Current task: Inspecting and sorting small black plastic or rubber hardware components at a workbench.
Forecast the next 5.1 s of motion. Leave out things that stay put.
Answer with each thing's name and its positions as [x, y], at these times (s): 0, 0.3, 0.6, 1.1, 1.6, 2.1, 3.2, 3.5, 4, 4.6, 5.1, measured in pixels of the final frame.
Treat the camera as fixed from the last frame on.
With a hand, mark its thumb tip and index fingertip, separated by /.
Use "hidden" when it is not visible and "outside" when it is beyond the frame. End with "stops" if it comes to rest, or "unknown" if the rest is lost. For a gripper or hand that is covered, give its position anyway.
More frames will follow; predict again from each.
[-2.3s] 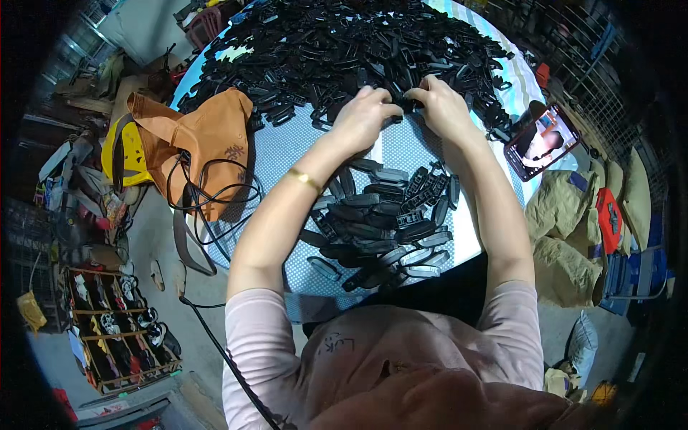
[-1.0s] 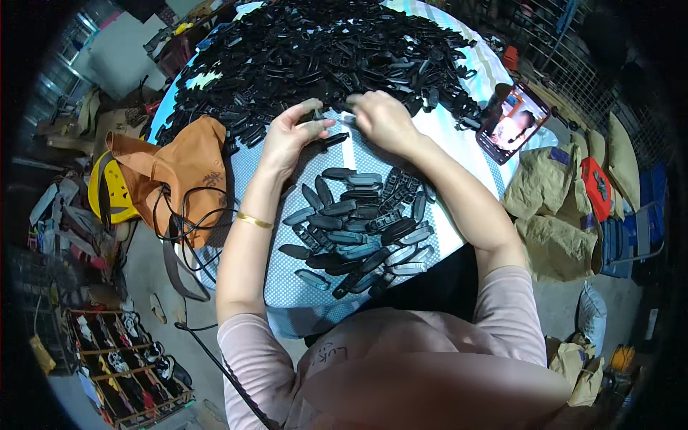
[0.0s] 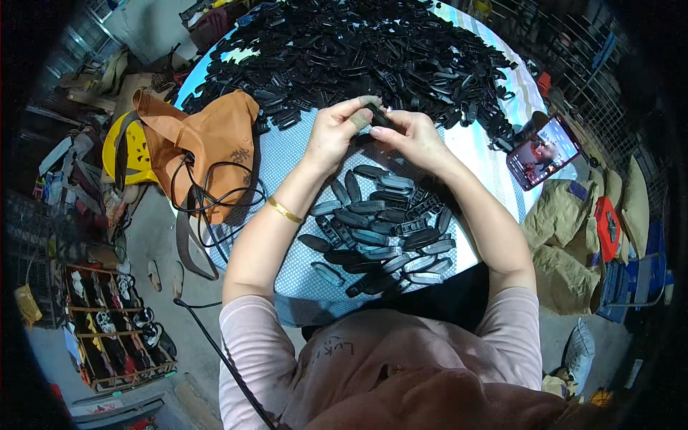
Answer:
black plastic clip: [380, 116] [374, 116] [372, 134] [388, 151] [404, 169] [404, 169] hidden hidden hidden hidden hidden
black plastic clip: hidden hidden hidden hidden [357, 112] [378, 108] [385, 134] hidden hidden hidden hidden
left hand: [368, 113]/[377, 99] [363, 110]/[373, 101] [370, 141]/[372, 134] [341, 121]/[335, 106] [359, 121]/[354, 108] [376, 112]/[380, 97] [376, 142]/[387, 131] [367, 119]/[368, 110] [372, 119]/[364, 99] [373, 115]/[374, 99] [369, 117]/[371, 99]
right hand: [372, 134]/[375, 131] [367, 141]/[372, 130] [376, 148]/[371, 133] [377, 123]/[382, 107] [394, 100]/[392, 95] [389, 105]/[386, 109] [379, 144]/[377, 131] [377, 155]/[377, 141] [393, 116]/[393, 107] [384, 116]/[387, 100] [383, 118]/[385, 105]

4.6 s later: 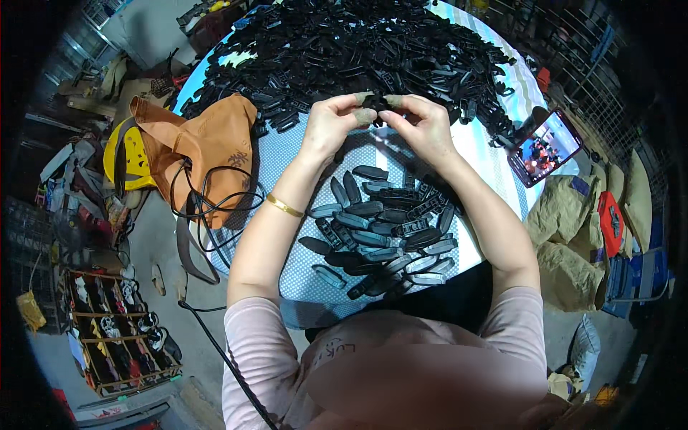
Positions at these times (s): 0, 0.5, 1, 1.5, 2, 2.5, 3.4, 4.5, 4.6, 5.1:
black plastic clip: hidden hidden hidden [381, 141] [379, 129] [396, 104] [400, 95] [378, 105] [378, 109] [375, 122]
left hand: [372, 115]/[372, 100] [368, 117]/[369, 99] [368, 108]/[375, 94] [343, 123]/[333, 95] [354, 111]/[356, 101] [364, 88]/[363, 71] [373, 118]/[374, 102] [369, 107]/[371, 91] [364, 105]/[368, 89] [368, 124]/[376, 108]
right hand: [383, 116]/[385, 100] [382, 118]/[383, 104] [369, 127]/[377, 113] [382, 158]/[389, 149] [376, 140]/[380, 127] [390, 116]/[390, 95] [400, 98]/[400, 74] [380, 114]/[384, 106] [374, 121]/[378, 113] [372, 135]/[370, 114]

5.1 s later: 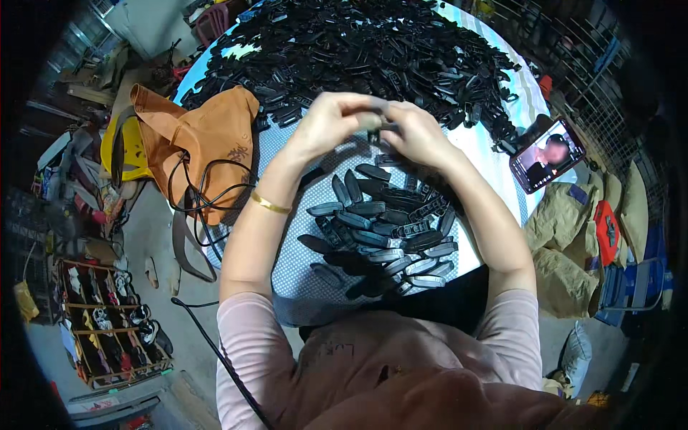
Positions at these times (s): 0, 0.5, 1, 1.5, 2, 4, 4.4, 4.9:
black plastic clip: hidden [373, 130] [405, 102] [398, 102] [388, 100] [408, 130] hidden hidden
left hand: [376, 122]/[384, 107] [344, 102]/[352, 85] [361, 106]/[368, 93] [384, 115]/[386, 106] [383, 111]/[385, 93] [410, 120]/[413, 115] [404, 115]/[413, 114] [373, 125]/[373, 119]
right hand: [377, 134]/[377, 113] [377, 137]/[386, 127] [396, 114]/[388, 96] [405, 100]/[398, 86] [395, 111]/[394, 91] [384, 135]/[379, 86] [394, 105]/[375, 83] [427, 125]/[427, 118]

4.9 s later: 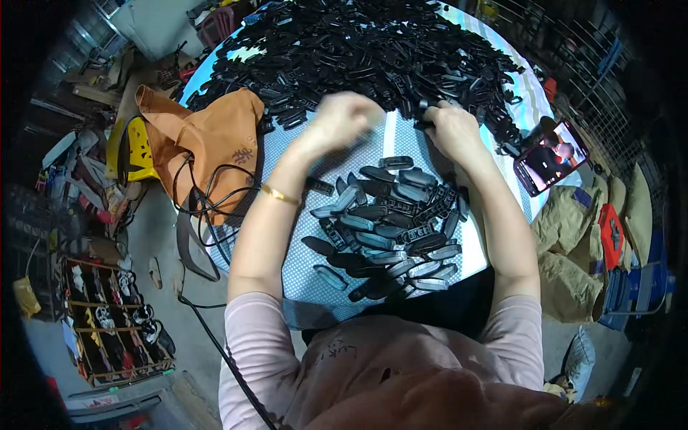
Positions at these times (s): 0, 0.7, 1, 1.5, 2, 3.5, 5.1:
black plastic clip: hidden [416, 106] [396, 97] [401, 102] [393, 113] [396, 111] hidden
left hand: [377, 127]/[377, 122] [348, 86]/[353, 85] [396, 105]/[403, 99] [394, 109]/[396, 96] [387, 111]/[389, 96] [391, 110]/[399, 94] [386, 107]/[384, 85]
right hand: [430, 128]/[430, 121] [413, 112]/[407, 97] [405, 106]/[403, 90] [402, 118]/[405, 91] [402, 118]/[397, 103] [404, 118]/[400, 114] [404, 114]/[403, 91]

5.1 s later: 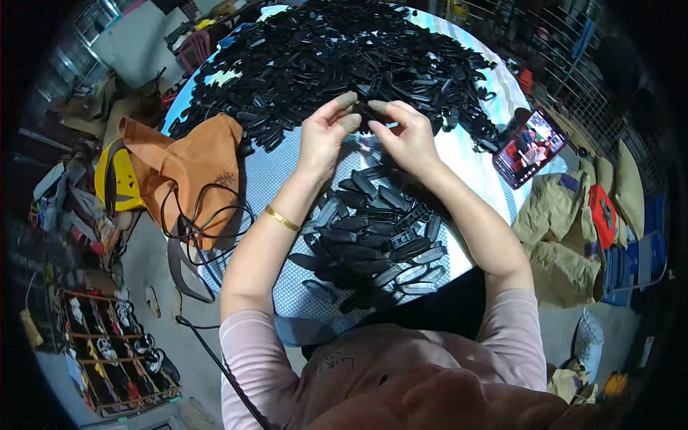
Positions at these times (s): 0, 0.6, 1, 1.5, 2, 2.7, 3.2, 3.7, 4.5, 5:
black plastic clip: [363, 113] [366, 123] [373, 128] hidden hidden hidden hidden hidden hidden hidden
left hand: [355, 120]/[352, 98] [359, 117]/[365, 100] [364, 121]/[375, 110] [382, 155]/[387, 144] [323, 129]/[322, 123] [346, 109]/[357, 108] [357, 122]/[358, 106] [355, 117]/[364, 106] [373, 130]/[378, 121] [382, 140]/[385, 137]
right hand: [373, 124]/[370, 102] [357, 144]/[358, 138] [356, 141]/[373, 142] [406, 117]/[401, 109] [377, 128]/[368, 116] [371, 117]/[369, 109] [370, 121]/[370, 112] [360, 140]/[362, 136] [360, 155]/[358, 79] [364, 148]/[345, 101]

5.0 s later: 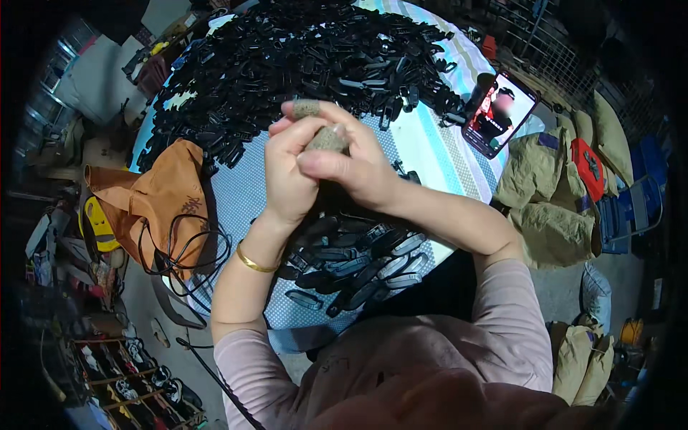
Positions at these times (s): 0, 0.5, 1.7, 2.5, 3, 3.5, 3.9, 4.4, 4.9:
black plastic clip: hidden [331, 129] [312, 104] [315, 104] [312, 101] [320, 112] [356, 177] hidden hidden
black plastic clip: hidden hidden hidden hidden hidden hidden [389, 110] [353, 108] [318, 115]
left hand: [334, 138]/[340, 133] [380, 212]/[387, 187] [301, 108]/[309, 100] [308, 111]/[305, 93] [313, 106]/[312, 92] [308, 107]/[318, 95] [356, 176]/[368, 161] [321, 127]/[325, 112] [310, 117]/[315, 104]
right hand: [310, 153]/[290, 104] [334, 140]/[338, 125] [323, 90]/[320, 87] [325, 101]/[321, 100] [325, 106]/[322, 99] [312, 132]/[314, 132] [385, 99]/[380, 95] [356, 110]/[354, 100] [322, 122]/[324, 109]

